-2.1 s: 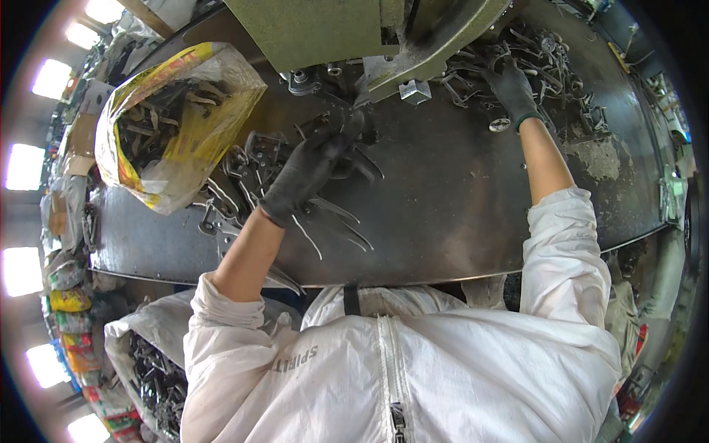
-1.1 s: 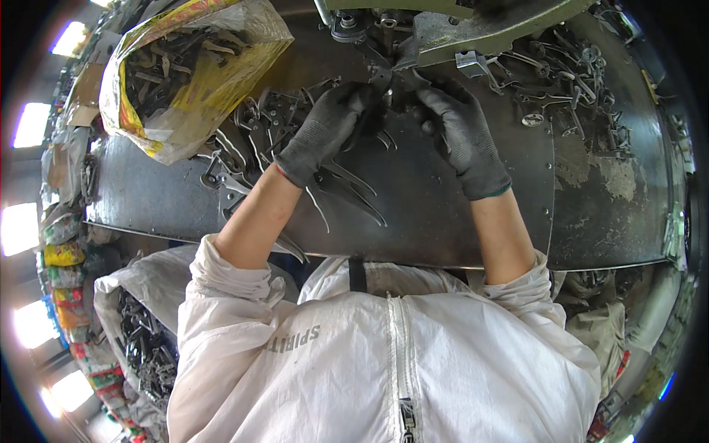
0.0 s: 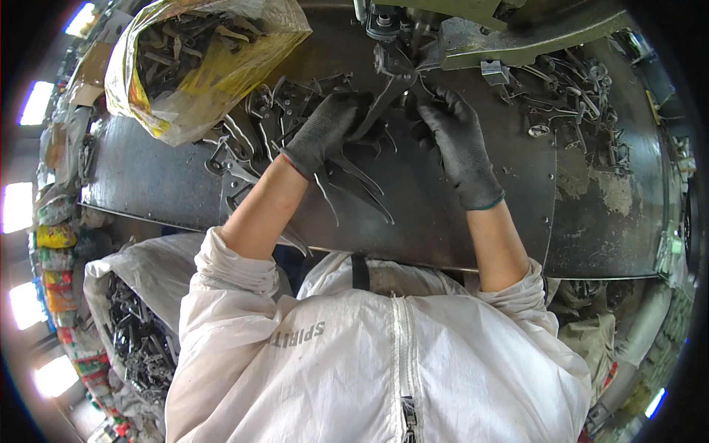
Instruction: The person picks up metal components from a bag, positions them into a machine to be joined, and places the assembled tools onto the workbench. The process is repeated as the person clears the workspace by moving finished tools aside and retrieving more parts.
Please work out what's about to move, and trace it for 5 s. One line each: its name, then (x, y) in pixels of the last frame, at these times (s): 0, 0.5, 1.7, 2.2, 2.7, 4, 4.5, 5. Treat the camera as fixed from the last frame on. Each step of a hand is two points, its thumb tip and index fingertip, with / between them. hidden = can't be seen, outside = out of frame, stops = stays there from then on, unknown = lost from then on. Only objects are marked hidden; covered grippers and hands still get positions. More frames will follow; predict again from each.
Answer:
metal plier half with jaw: (421, 86) (420, 103) hidden hidden hidden hidden hidden hidden
metal plier handle: hidden hidden hidden hidden hidden (382, 85) (396, 90) (396, 89)
metal plier half with jaw: hidden hidden hidden hidden hidden hidden (446, 92) (427, 85)
metal plier handle: hidden hidden hidden hidden hidden (356, 80) (373, 87) (369, 82)
yellow and white woven bag: (199, 66) (199, 66) (199, 66) (203, 50) stops
left hand: (371, 108)/(382, 107) (371, 98)/(380, 105) (234, 42)/(236, 34) (263, 18)/(245, 20) (249, 46)/(256, 46) (357, 100)/(366, 104) (380, 105)/(382, 101) (382, 104)/(382, 99)
right hand: (425, 111)/(424, 96) (426, 119)/(421, 107) (460, 100)/(464, 95) (461, 104)/(465, 97) (453, 108)/(460, 99) (519, 120)/(520, 100) (445, 80)/(436, 80) (424, 93)/(418, 85)

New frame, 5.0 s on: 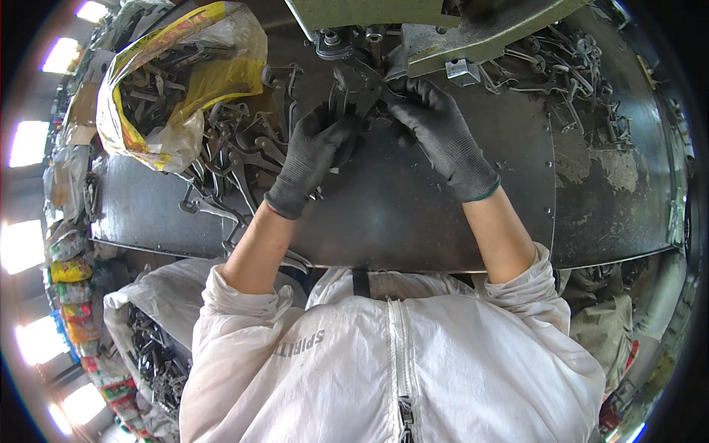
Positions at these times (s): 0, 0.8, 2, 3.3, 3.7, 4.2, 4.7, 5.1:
metal plier half with jaw: (397, 93) (394, 92) (393, 90) (419, 92) (396, 93) stops
metal plier handle: (338, 100) (337, 102) (335, 99) (320, 114) (341, 95) stops
left hand: (354, 120)/(356, 114) (349, 114)/(357, 110) (349, 119)/(357, 110) (344, 126)/(350, 129) (364, 112)/(365, 111) (363, 108)/(366, 106) (363, 109)/(364, 101) (365, 108)/(369, 106)
right hand: (394, 102)/(388, 94) (392, 99)/(386, 93) (392, 106)/(386, 92) (418, 93)/(412, 83) (401, 101)/(395, 94) stops

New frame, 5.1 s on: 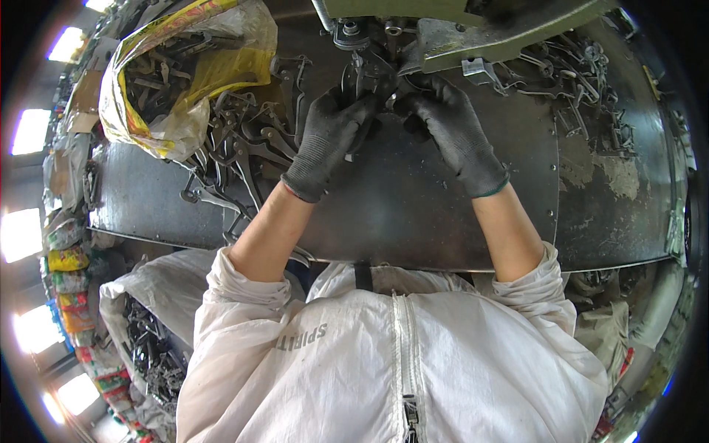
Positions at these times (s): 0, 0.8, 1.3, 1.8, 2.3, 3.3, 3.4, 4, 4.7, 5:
metal plier half with jaw: (407, 85) (405, 85) (406, 85) (406, 91) (406, 92) (405, 92) (406, 92) (405, 92) (407, 89) (431, 90)
right hand: (410, 102)/(401, 89) (401, 106)/(398, 86) (401, 106)/(400, 85) (401, 112)/(398, 88) (401, 107)/(399, 89) (401, 111)/(398, 89) (401, 110)/(397, 89) (401, 110)/(397, 89) (406, 100)/(405, 88) (421, 91)/(415, 86)

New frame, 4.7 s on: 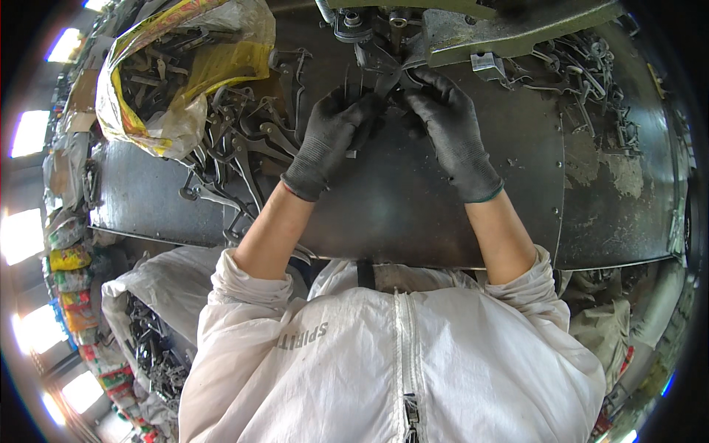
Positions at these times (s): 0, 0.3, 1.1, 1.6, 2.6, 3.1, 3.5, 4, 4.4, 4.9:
metal plier half with jaw: (412, 82) (437, 84) (410, 83) stops
right hand: (411, 94)/(410, 81) (427, 85)/(420, 79) (409, 97)/(407, 79) stops

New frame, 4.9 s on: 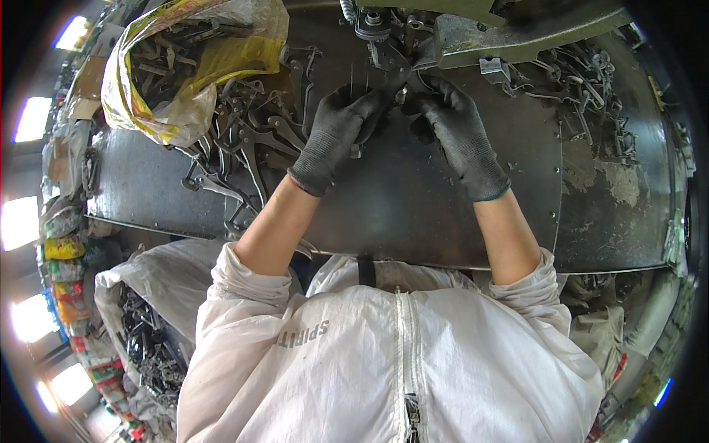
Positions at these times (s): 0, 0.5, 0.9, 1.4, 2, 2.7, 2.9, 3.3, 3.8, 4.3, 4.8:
metal plier handle: (391, 89) (390, 96) (391, 96) (393, 93) (389, 90) (394, 91) (398, 92) (400, 106) (412, 106) (421, 106) (417, 118)
metal plier half with jaw: (419, 85) (421, 90) (420, 90) (421, 89) (453, 95) (421, 88) (419, 91) (418, 92) (421, 98) (426, 103) (419, 104)
metal plier handle: (359, 85) (363, 102) (362, 99) (362, 96) (356, 86) (362, 82) (369, 84) (321, 110) (329, 115) (338, 116) (389, 117)
left hand: (378, 99)/(384, 100) (376, 98)/(390, 111) (378, 99)/(388, 109) (377, 100)/(387, 106) (376, 101)/(385, 89) (378, 96)/(385, 91) (381, 109)/(382, 106) (330, 95)/(338, 99) (319, 88)/(341, 103) (331, 92)/(349, 105) (383, 94)/(402, 113)
right hand: (418, 100)/(412, 87) (415, 99)/(409, 93) (416, 102)/(411, 93) (418, 101)/(412, 88) (447, 82)/(440, 80) (420, 97)/(414, 87) (417, 110)/(412, 94) (418, 108)/(415, 92) (425, 111)/(418, 98) (426, 115)/(421, 102) (414, 118)/(408, 102)

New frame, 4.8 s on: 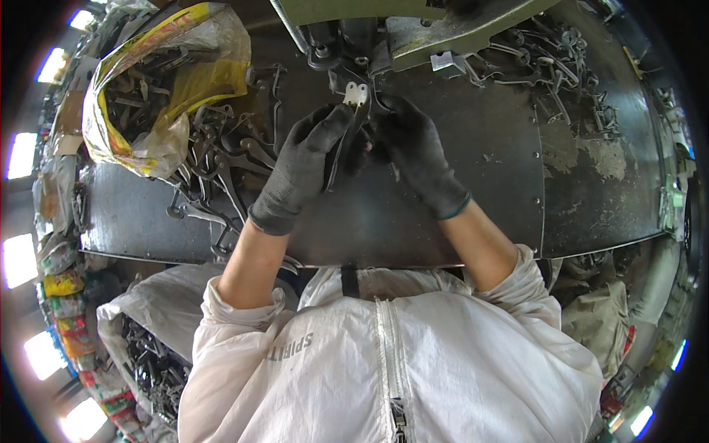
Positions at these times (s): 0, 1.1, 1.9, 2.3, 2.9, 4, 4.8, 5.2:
metal plier handle: (366, 127) (294, 212) stops
metal plier half with jaw: (381, 109) (340, 194) stops
metal plier handle: (348, 127) (325, 125) (327, 132) (342, 108) (347, 95) (349, 101) (346, 112) (338, 120)
metal plier half with jaw: hidden hidden hidden (427, 92) (385, 88) (383, 94) (374, 98) (370, 98)
left hand: (337, 106)/(361, 121) (331, 103)/(340, 109) (328, 109)/(342, 117) (346, 98)/(353, 96) (351, 90)/(359, 89) (351, 94)/(365, 99) (353, 112)/(361, 110) (213, 80)/(208, 76)
right hand: (376, 124)/(371, 108) (459, 100)/(454, 79) (495, 112)/(499, 104) (430, 97)/(424, 78) (391, 100)/(384, 85) (387, 113)/(382, 94) (380, 115)/(381, 97) (385, 112)/(379, 96)

